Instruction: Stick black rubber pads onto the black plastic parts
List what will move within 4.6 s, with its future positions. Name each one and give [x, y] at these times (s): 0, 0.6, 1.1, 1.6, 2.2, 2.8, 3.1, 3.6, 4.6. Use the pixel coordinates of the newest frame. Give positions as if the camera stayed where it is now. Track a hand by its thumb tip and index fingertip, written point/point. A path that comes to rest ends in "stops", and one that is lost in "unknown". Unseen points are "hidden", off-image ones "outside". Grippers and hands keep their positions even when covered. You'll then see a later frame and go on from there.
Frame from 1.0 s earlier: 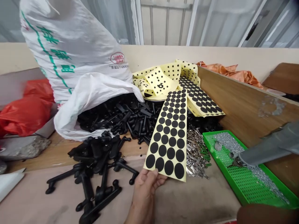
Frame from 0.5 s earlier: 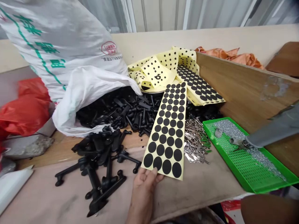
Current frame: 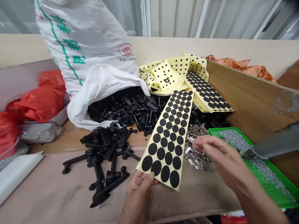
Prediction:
yellow sheet of black round pads: [170, 134] [159, 146] [170, 155] [182, 150] [196, 144] stops
black plastic crank handle: [131, 155] [131, 155] [131, 155] [131, 155] [131, 155] [131, 155] [131, 155] [131, 155] [150, 173]
black round rubber pad: [147, 164] [122, 178] [124, 193] [137, 185] [149, 177] [149, 177] [149, 180] [148, 180] [155, 171]
black round rubber pad: [156, 168] [134, 185] [133, 202] [144, 195] [155, 188] stops
black round rubber pad: [165, 174] [144, 194] hidden hidden [162, 200] stops
black round rubber pad: [174, 179] [158, 201] hidden hidden [170, 213] stops
left hand: [157, 170]/[152, 159] [133, 182]/[125, 164] unknown
right hand: [207, 145]/[202, 145] [186, 128]/[188, 123] [201, 125]/[204, 116] unknown

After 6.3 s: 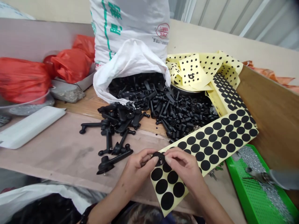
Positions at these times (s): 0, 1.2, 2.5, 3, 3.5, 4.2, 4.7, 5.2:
black plastic crank handle: [115, 161] [115, 161] [115, 161] [115, 161] [115, 161] [120, 156] [117, 164] [127, 177]
black round rubber pad: [157, 174] [157, 174] [157, 174] [157, 174] [157, 173] [157, 175] [158, 183] [163, 174]
left hand: [160, 158]/[161, 155] [105, 206]/[110, 187] [108, 193]/[114, 176] [110, 189]/[117, 175] [146, 185]/[157, 176] [116, 171]/[122, 157] [115, 169]/[123, 150] [121, 176]/[130, 161]
right hand: [167, 159]/[166, 163] [165, 170]/[161, 175] [165, 173]/[160, 179] [164, 180]/[158, 188] [164, 172]/[162, 178] [164, 178]/[164, 182] [162, 181]/[162, 185] [170, 174]/[173, 177]

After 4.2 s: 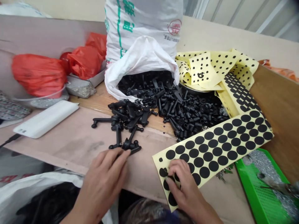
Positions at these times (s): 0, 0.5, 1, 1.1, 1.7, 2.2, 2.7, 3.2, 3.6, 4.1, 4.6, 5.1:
black plastic crank handle: [130, 151] [128, 159] [136, 172] [144, 173] [162, 163] [163, 164] [162, 164] [163, 164] [160, 163] hidden hidden hidden
black round rubber pad: [164, 172] [165, 181] [172, 172] [173, 171] [173, 166] [171, 165] [170, 165] [168, 163] [166, 161] hidden hidden hidden
left hand: [126, 166]/[132, 153] [125, 163]/[133, 146] [130, 171]/[138, 157] [130, 173]/[144, 166] [165, 172]/[164, 155] [166, 174]/[172, 159] [165, 175]/[172, 158] [168, 166]/[168, 160] [165, 165]/[167, 159] [73, 212]/[85, 197] [131, 194]/[143, 187] [136, 186]/[147, 178]
right hand: [172, 176]/[172, 180] [170, 179]/[170, 183] [179, 172]/[182, 176] [180, 172]/[182, 177] [181, 167]/[184, 171] [180, 165]/[183, 168] [178, 165]/[181, 169] [175, 165]/[178, 169] [172, 163]/[174, 165] [177, 182]/[173, 184] [176, 179]/[172, 184] [175, 185]/[172, 190]

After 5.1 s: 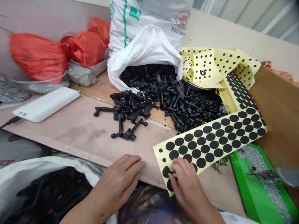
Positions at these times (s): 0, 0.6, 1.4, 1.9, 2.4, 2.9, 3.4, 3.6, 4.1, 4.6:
black plastic crank handle: [135, 128] [135, 128] [135, 128] [135, 128] [136, 126] [141, 136] [148, 139] [153, 134] [166, 145] [172, 151]
black round rubber pad: [166, 172] [166, 172] [166, 173] [170, 177] [176, 165] [172, 162] [179, 161] [176, 156] [183, 150] [181, 150]
left hand: [138, 171]/[148, 165] [137, 170]/[147, 164] [140, 171]/[155, 166] [146, 166]/[158, 165] [135, 130]/[133, 128] [139, 143]/[139, 133] [147, 140]/[147, 132] [148, 137]/[155, 128] [171, 152]/[174, 139] [178, 157]/[179, 147]
right hand: [173, 172]/[171, 177] [176, 175]/[169, 178] [174, 178]/[169, 184] [178, 183]/[178, 186] [183, 167]/[187, 172] [179, 162]/[182, 165] [188, 157]/[190, 162] [185, 156]/[186, 160] [195, 150]/[196, 154] [193, 149]/[194, 154]

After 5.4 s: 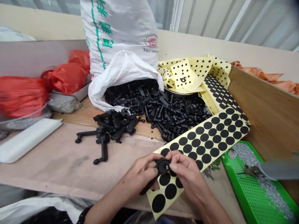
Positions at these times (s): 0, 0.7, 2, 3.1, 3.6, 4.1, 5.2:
black plastic crank handle: [155, 177] [155, 169] hidden hidden hidden hidden hidden
black plastic crank handle: [104, 149] [104, 149] [104, 149] [104, 149] [104, 149] [101, 143] [154, 183]
black round rubber pad: [158, 203] [158, 203] [158, 203] [160, 191] [157, 191] [163, 199] [164, 176]
left hand: [160, 171]/[165, 161] [163, 170]/[164, 163] outside/[75, 215] [159, 217]/[162, 190] [120, 189]/[132, 178] [101, 146]/[103, 136] [156, 169]/[162, 167]
right hand: [171, 165]/[175, 169] [168, 165]/[171, 169] [167, 200]/[162, 203] [168, 187]/[165, 194] [167, 195]/[164, 204] [168, 200]/[169, 200] [171, 177]/[173, 178]

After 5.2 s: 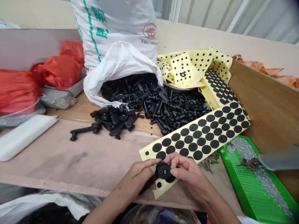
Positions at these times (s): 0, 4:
left hand: [156, 165]/[162, 162] [166, 183]/[166, 180]

